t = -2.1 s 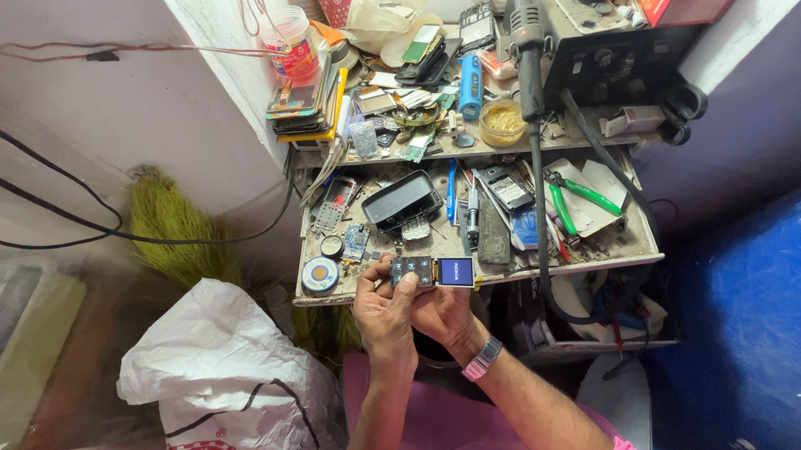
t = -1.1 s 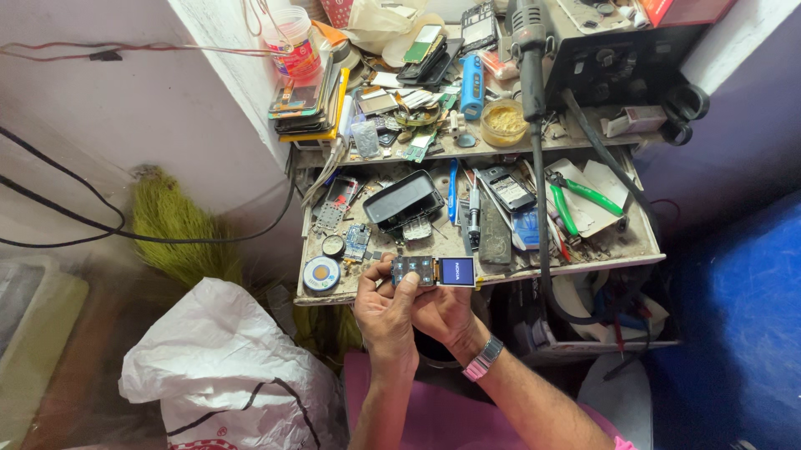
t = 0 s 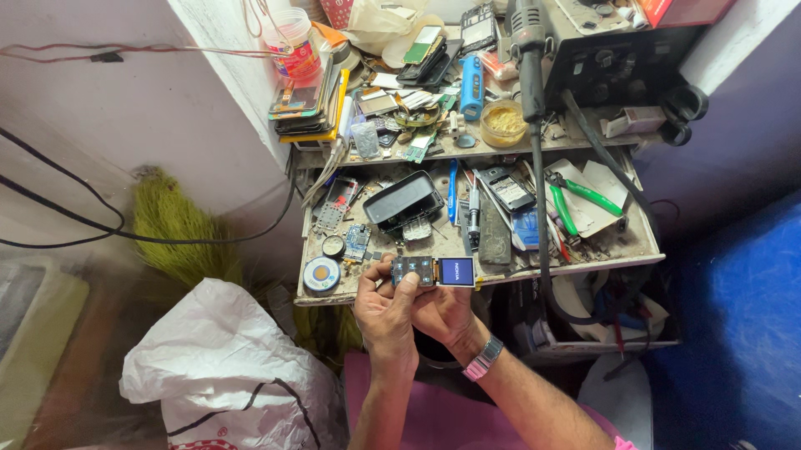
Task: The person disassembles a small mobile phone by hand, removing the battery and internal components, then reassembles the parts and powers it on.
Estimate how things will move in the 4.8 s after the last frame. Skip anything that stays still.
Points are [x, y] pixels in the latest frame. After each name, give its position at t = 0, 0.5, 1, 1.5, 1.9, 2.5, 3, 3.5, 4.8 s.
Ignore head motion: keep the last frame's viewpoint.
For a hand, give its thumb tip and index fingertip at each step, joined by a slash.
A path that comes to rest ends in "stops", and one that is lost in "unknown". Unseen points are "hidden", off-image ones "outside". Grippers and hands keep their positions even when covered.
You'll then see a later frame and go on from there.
left hand: [410, 275]/[393, 261] [411, 276]/[394, 262] [411, 276]/[394, 263] [410, 276]/[393, 263] [410, 275]/[393, 262] [410, 275]/[392, 261] [410, 276]/[392, 262] [411, 277]/[393, 261] [418, 290]/[418, 268]
right hand: [458, 261]/[393, 260] [455, 258]/[393, 260] [456, 262]/[392, 260] [455, 261]/[392, 260] [458, 262]/[392, 260] [458, 260]/[394, 259] [460, 265]/[392, 260] [458, 262]/[392, 261] [457, 272]/[416, 273]

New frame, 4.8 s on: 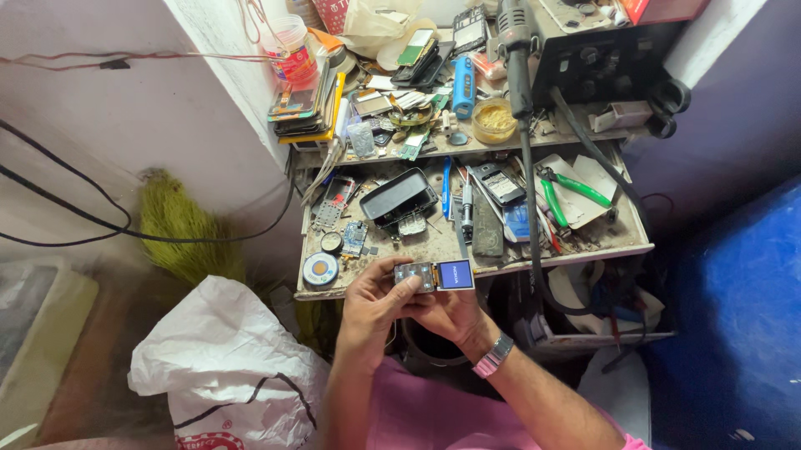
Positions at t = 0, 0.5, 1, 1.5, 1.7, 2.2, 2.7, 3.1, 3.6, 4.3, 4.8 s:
Nokia phone circuit board with lit screen: [433, 276] [446, 310] [448, 331] [447, 326] [430, 298] [385, 235] [370, 233] [367, 232] [371, 234] stops
left hand: [411, 282]/[412, 262] [427, 308]/[426, 305] [436, 342]/[444, 319] [434, 334]/[446, 304] [420, 308]/[427, 276] [384, 250]/[374, 222] [371, 247]/[354, 222] [370, 248]/[352, 222] [371, 249]/[357, 224] stops
right hand: [450, 265]/[412, 268] [450, 294]/[403, 296] [456, 313]/[410, 310] [467, 309]/[413, 310] [463, 293]/[406, 306] [448, 291]/[432, 287] [393, 247]/[394, 233] [380, 253]/[375, 237] stops

